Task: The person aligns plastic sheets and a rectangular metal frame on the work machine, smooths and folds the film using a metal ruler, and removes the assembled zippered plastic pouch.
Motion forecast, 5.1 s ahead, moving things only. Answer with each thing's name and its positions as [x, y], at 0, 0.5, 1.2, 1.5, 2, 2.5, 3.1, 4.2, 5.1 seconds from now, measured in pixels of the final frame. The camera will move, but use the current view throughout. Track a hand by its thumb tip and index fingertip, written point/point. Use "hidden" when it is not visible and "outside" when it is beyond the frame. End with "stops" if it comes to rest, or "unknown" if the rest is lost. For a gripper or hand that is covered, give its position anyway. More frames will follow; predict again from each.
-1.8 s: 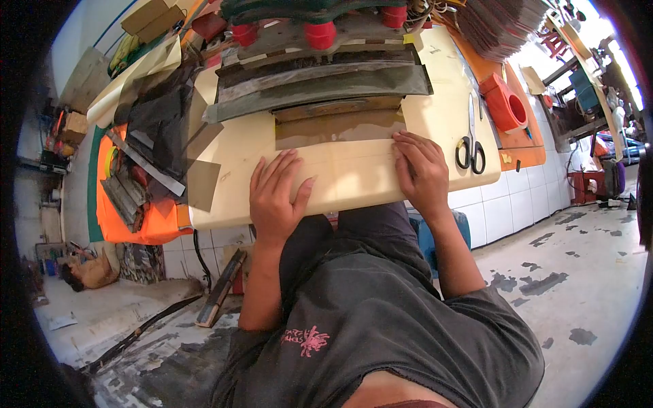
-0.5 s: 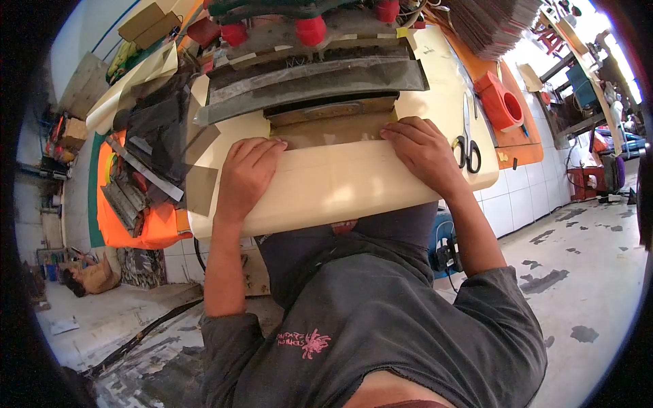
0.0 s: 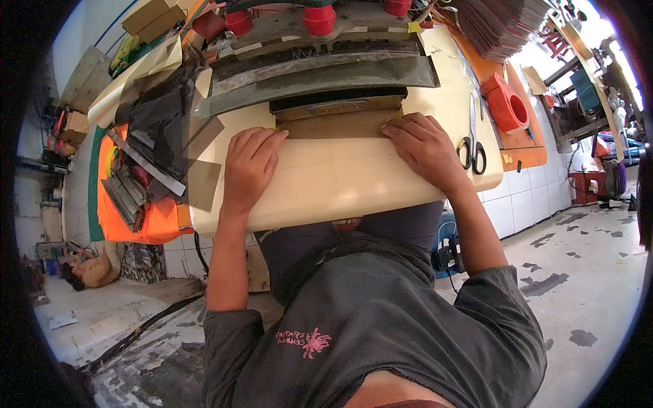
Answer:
rectangular metal frame: [338, 101] [338, 101] [337, 103] [340, 107] [343, 114] [346, 132] [346, 135] stops
translucent plastic sheet with black zipper: [338, 125] [337, 127] [338, 130] [339, 139] [342, 151] [345, 168] [345, 160] stops
left hand: [272, 150]/[282, 132] [279, 147]/[282, 135] [276, 148]/[279, 142] [277, 161]/[279, 155] [278, 185]/[283, 175] [284, 209]/[287, 201] [267, 193]/[265, 185] [268, 179]/[251, 153] [271, 172]/[248, 151]
right hand: [398, 146]/[389, 130] [401, 137]/[395, 125] [403, 140]/[397, 131] [405, 151]/[401, 144] [408, 171]/[408, 167] [411, 198]/[411, 190] [446, 153]/[441, 162] [443, 136]/[437, 152] [437, 140]/[435, 152]

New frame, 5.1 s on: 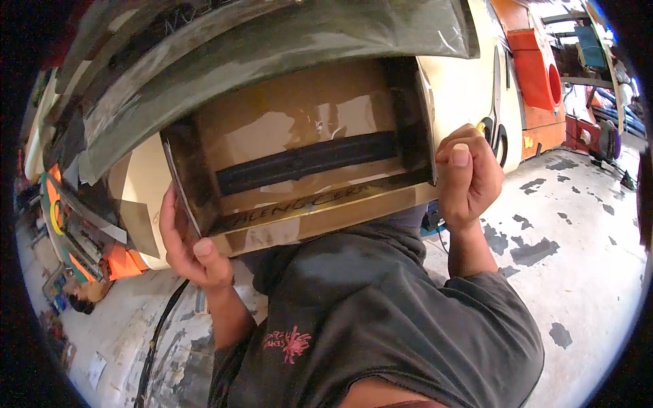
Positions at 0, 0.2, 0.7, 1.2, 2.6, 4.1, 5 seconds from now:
right hand: [455, 142]/[446, 156] [455, 144]/[444, 153] [458, 140]/[446, 152] [460, 141]/[445, 150] [450, 137]/[445, 149] [421, 124]/[431, 77] [419, 127]/[430, 81]

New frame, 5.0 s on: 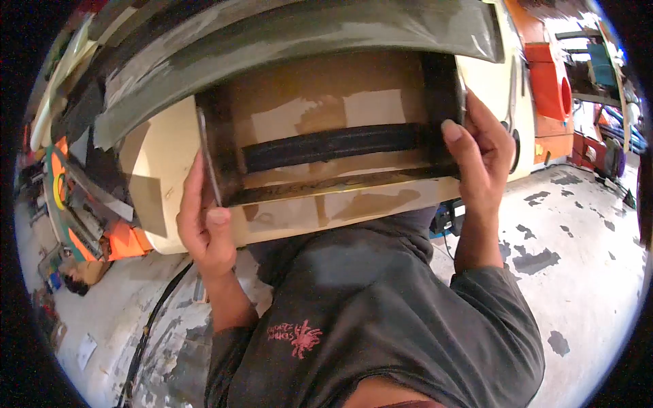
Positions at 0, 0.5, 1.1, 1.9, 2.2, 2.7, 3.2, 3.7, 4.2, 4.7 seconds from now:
left hand: [217, 208]/[195, 154] [223, 213]/[201, 156] [218, 211]/[196, 158] [220, 216]/[194, 161] [224, 217]/[199, 159] [226, 216]/[199, 159] [221, 210]/[197, 156] [219, 205]/[191, 151] [210, 200]/[177, 151] [202, 198]/[175, 149]
right hand: [445, 121]/[456, 82] [453, 125]/[458, 86] [449, 123]/[453, 82] [450, 117]/[448, 81] [457, 121]/[447, 79] [457, 113]/[451, 76] [448, 113]/[445, 74] [506, 104]/[478, 81] [522, 122]/[508, 99] [526, 123]/[510, 101]

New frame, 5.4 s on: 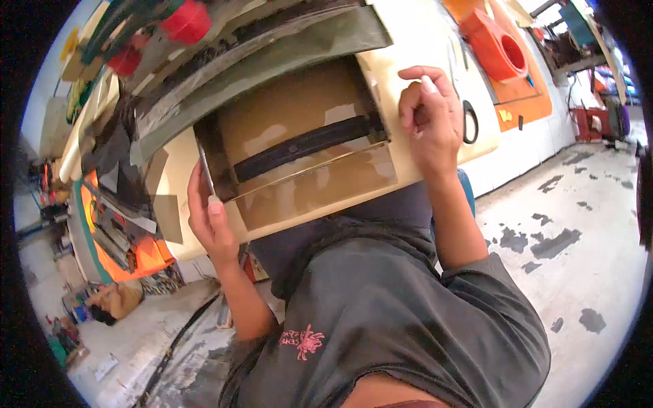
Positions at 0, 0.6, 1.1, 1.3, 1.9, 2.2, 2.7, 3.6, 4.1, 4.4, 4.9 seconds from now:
left hand: [212, 199]/[196, 164] [213, 199]/[201, 162] [192, 206]/[194, 172] stops
right hand: [427, 79]/[403, 75] [420, 80]/[393, 84] [418, 80]/[392, 86] [420, 80]/[394, 87] [422, 82]/[395, 90] [424, 83]/[397, 91] [424, 81]/[397, 90] [425, 78]/[402, 93] [426, 79]/[401, 92] [426, 80]/[401, 89] [422, 81]/[396, 90]

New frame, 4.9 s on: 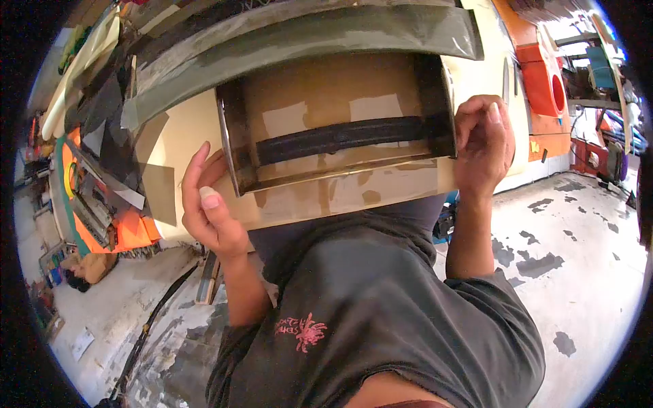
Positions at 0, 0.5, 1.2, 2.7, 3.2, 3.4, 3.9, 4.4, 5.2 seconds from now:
left hand: [204, 192]/[199, 148] [203, 194]/[198, 145] [331, 189]/[313, 147] [244, 203]/[203, 168] [250, 199]/[206, 167] [254, 197]/[206, 168] [256, 198]/[207, 168] [263, 196]/[213, 166] [271, 188]/[222, 163]
right hand: [498, 106]/[465, 103] [499, 110]/[468, 106] [395, 165]/[387, 125] [473, 124]/[455, 132] stops

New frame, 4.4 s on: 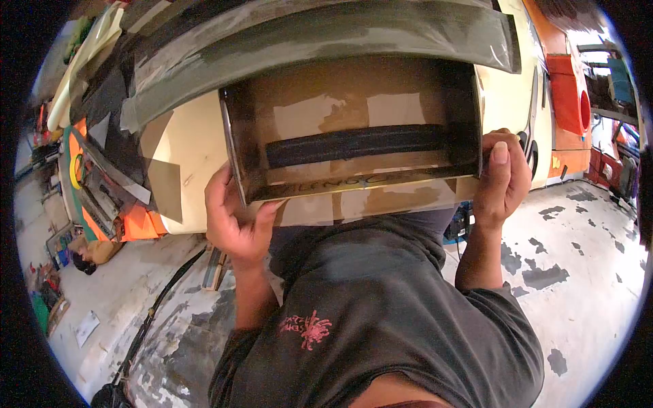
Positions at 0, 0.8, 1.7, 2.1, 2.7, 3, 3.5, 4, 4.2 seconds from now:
rectangular metal frame: [351, 125] [352, 118] [352, 115] [353, 114] [344, 106] stops
left hand: [272, 200]/[220, 166] [280, 192]/[228, 164] [275, 189]/[223, 161] [281, 194]/[228, 162] [263, 217]/[245, 205] [260, 230]/[252, 218] [250, 249]/[256, 228] [237, 250]/[250, 226] [226, 243]/[223, 196]
right hand: [503, 140]/[480, 146] [501, 140]/[481, 147] [498, 140]/[479, 145] [499, 140]/[479, 149] [504, 131]/[483, 144] [508, 123]/[491, 125] [511, 126]/[493, 132] [511, 129]/[489, 137] [506, 129]/[485, 134]

